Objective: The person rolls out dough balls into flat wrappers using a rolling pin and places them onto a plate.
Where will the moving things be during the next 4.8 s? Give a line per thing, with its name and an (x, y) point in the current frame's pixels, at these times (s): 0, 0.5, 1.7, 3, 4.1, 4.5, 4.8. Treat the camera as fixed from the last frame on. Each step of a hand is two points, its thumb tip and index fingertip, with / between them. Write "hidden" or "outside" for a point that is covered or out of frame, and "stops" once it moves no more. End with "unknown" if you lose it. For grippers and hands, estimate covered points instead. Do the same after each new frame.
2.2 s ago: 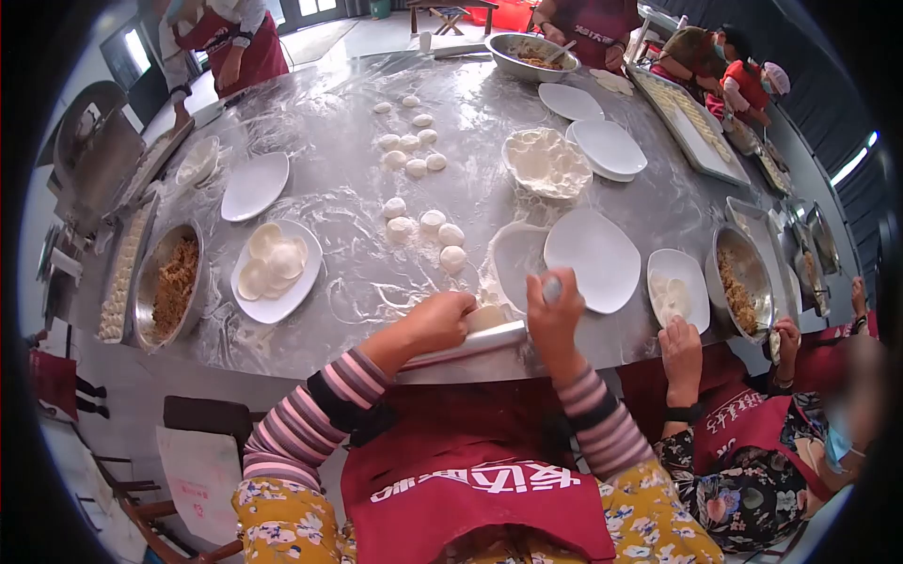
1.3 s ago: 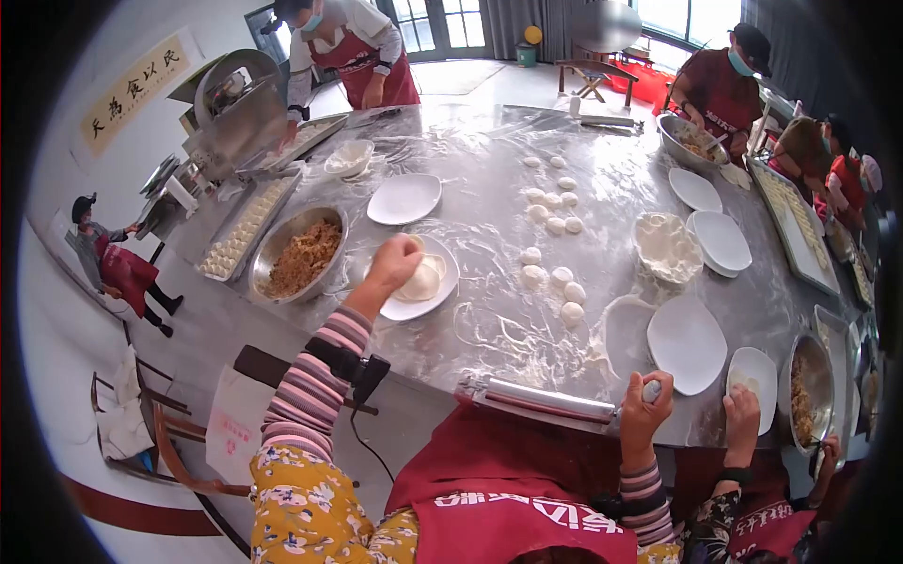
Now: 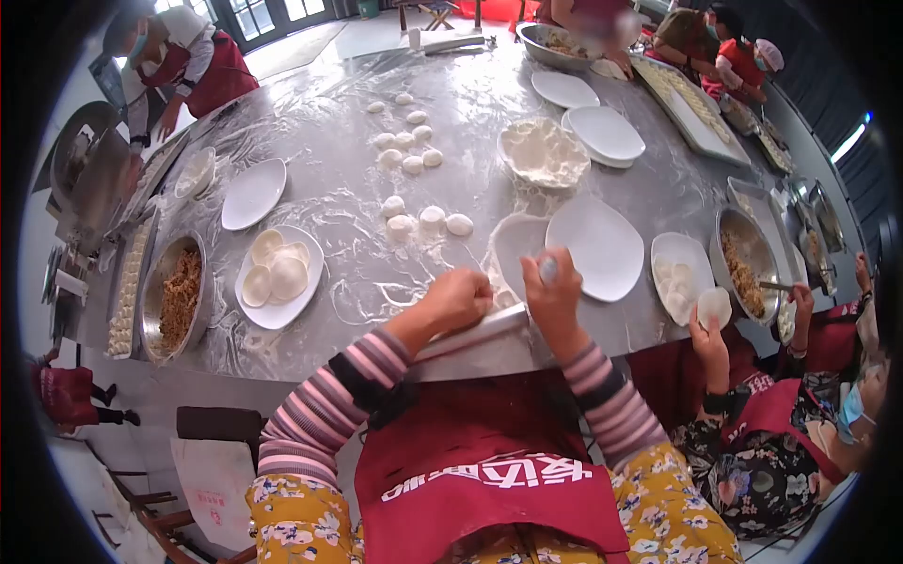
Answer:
metal rolling pin with handle: (471, 334) (469, 350) (472, 327) (464, 355) (457, 363) (463, 357) (463, 359)
white dough piece: (497, 299) (486, 317) (496, 294) (481, 322) (376, 276) (284, 275) (284, 275)
left hand: (487, 303)/(482, 299) (472, 305)/(473, 301) (487, 296)/(481, 295) (471, 318)/(464, 313) (365, 263)/(365, 261) (324, 228)/(321, 223) (463, 226)/(459, 212)
right hand: (525, 261)/(542, 261) (536, 289)/(554, 288) (520, 252)/(536, 252) (545, 295)/(557, 302) (546, 319)/(561, 326) (545, 313)/(559, 318) (543, 312)/(560, 314)

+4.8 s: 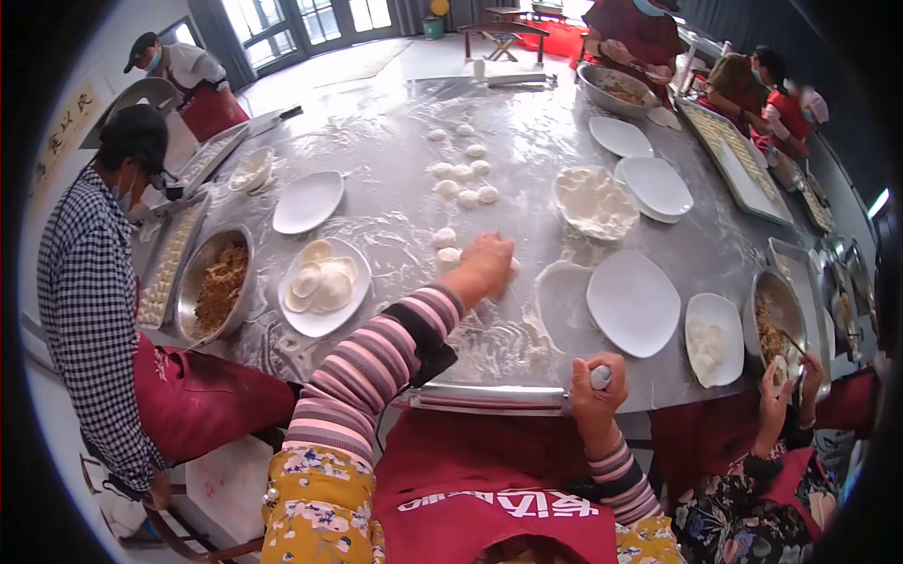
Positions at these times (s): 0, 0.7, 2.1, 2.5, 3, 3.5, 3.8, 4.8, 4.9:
metal rolling pin with handle: (492, 396) (504, 380) (506, 378) (500, 392) (501, 389) (506, 385) (505, 374) (484, 390) (487, 387)
white dough piece: (509, 264) hidden (521, 350) (525, 364) (527, 357) (529, 356) (536, 343) (326, 282) (330, 289)
left hand: (510, 267)/(508, 253) (513, 346)/(512, 343) (515, 356)/(511, 355) (514, 363)/(508, 359) (515, 355)/(512, 353) (519, 355)/(515, 351) (525, 343)/(522, 337) (315, 253)/(312, 250) (320, 240)/(320, 237)
right hand: (576, 362)/(591, 366) (572, 324)/(587, 327) (571, 318)/(587, 318) (573, 347)/(590, 348) (574, 338)/(591, 339) (574, 331)/(591, 332) (568, 320)/(585, 319) (578, 342)/(589, 353) (579, 344)/(589, 354)

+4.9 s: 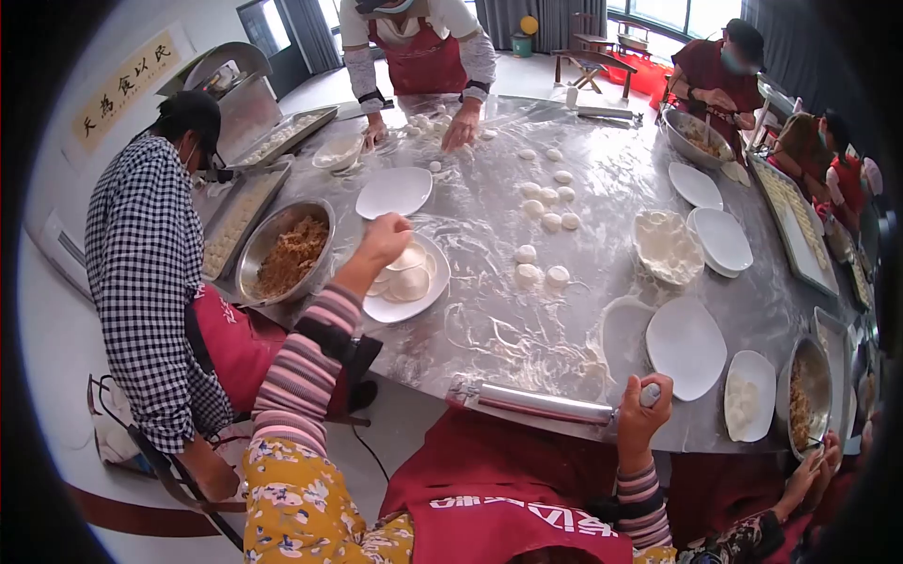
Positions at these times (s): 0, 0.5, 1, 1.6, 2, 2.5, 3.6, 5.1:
metal rolling pin with handle: (545, 403) (545, 410) (550, 405) (569, 388) (569, 388) (565, 388) (555, 412) (562, 399)
white dough piece: (525, 254) (529, 253) (569, 381) (601, 370) (592, 364) (590, 363) (584, 386) (586, 384)
left hand: (408, 233)/(407, 230) (532, 252)/(518, 246) (567, 376)/(571, 370) (590, 370)/(590, 362) (578, 366)/(576, 360) (580, 368)/(576, 361) (572, 373)/(570, 371) (566, 377)/(568, 371)
right hand: (637, 377)/(644, 387) (631, 385)/(643, 393) (635, 375)/(647, 383) (628, 335)/(643, 338) (630, 338)/(646, 341) (632, 340)/(646, 343) (633, 380)/(647, 385) (631, 357)/(647, 359)

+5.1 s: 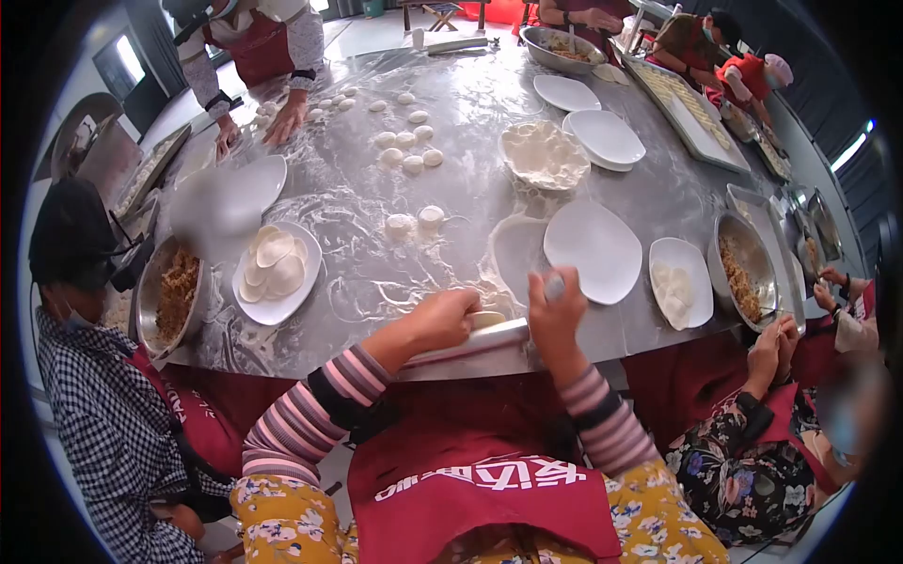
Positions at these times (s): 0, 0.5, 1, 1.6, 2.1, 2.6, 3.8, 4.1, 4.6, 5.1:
metal rolling pin with handle: (470, 343) (453, 363) (461, 365) (462, 359) (478, 337) (475, 331) (470, 350) (468, 356) stops
white dough piece: (485, 320) (431, 328) (266, 289) stops
white dough piece: (430, 216) (430, 216) (430, 216) (467, 284) (492, 311) (494, 293) (492, 320) (490, 322) (482, 318) (483, 328)
left hand: (469, 317)/(470, 311) (443, 313)/(439, 310) (317, 230)/(316, 226) (471, 273)/(461, 262) (483, 309)/(478, 307) (487, 308)/(479, 303) (479, 324)/(477, 321) (477, 314)/(474, 310) (473, 310)/(470, 305) (469, 318)/(471, 312)
right hand: (530, 276)/(548, 275) (547, 302)/(558, 312) (547, 310)/(562, 317) (541, 305)/(559, 308) (528, 270)/(545, 269) (526, 261)/(545, 262) (535, 286)/(553, 286) (539, 300)/(556, 300) stops

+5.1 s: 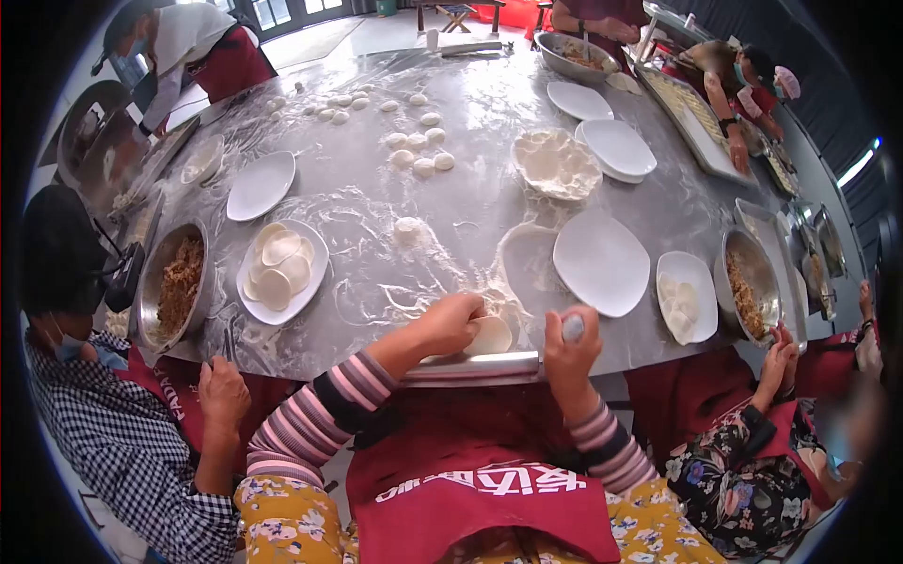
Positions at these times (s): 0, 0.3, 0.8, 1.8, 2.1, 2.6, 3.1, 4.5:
metal rolling pin with handle: (471, 368) (471, 339) (466, 367) (465, 365) (473, 353) (475, 345) (473, 363) (475, 370)
white dough piece: (488, 336) (492, 308) (314, 264) (271, 290) hidden hidden hidden hidden
white dough piece: (408, 228) (408, 228) (408, 228) (464, 292) (490, 319) (490, 325) (490, 332) (496, 333)
left hand: (475, 325)/(478, 320) (485, 312)/(478, 314) (312, 256)/(307, 245) (459, 281)/(456, 272) (487, 314)/(487, 304) (488, 311)/(485, 309) (481, 317)/(479, 314) (480, 323)/(478, 321)
right hand: (548, 314)/(564, 315) (537, 272)/(552, 272) (556, 314)/(567, 324) (547, 315)/(563, 320) (543, 288)/(561, 293) (538, 280)/(553, 281) (545, 306)/(561, 306) (551, 316)/(568, 317)

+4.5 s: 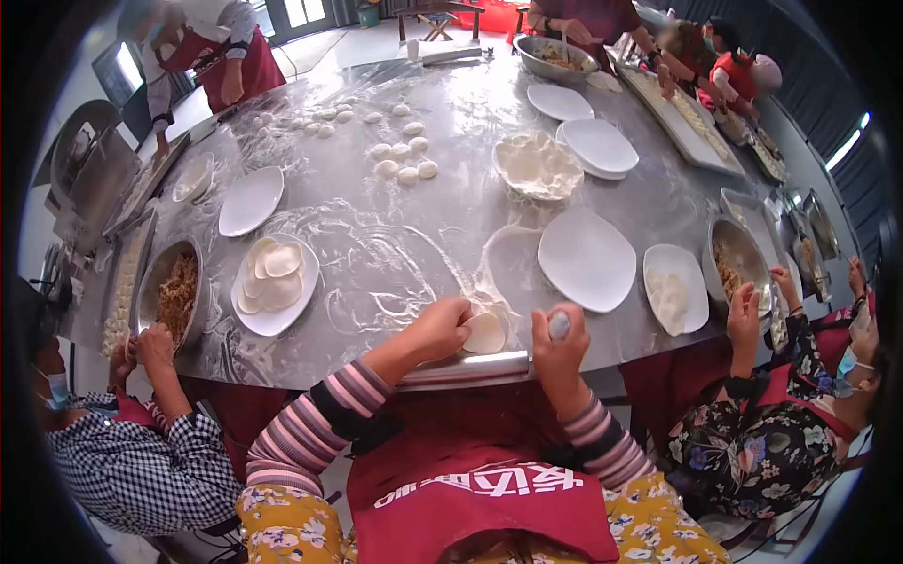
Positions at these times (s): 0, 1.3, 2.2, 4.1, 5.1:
metal rolling pin with handle: (464, 369) (456, 342) (454, 368) hidden (455, 330)
white dough piece: (484, 333) (479, 308) (272, 285) hidden hidden
bunch of dough balls: (401, 157) (401, 157) (401, 157) (405, 165) (424, 204)
left hand: (468, 324)/(467, 323) (479, 314)/(473, 315) (281, 247)/(280, 247) (406, 110)/(397, 99) (451, 183)/(449, 159)
right hand: (536, 312)/(553, 312) (525, 273)/(538, 277) (536, 321)/(553, 321) (530, 366)/(536, 354) (514, 309)/(535, 285)

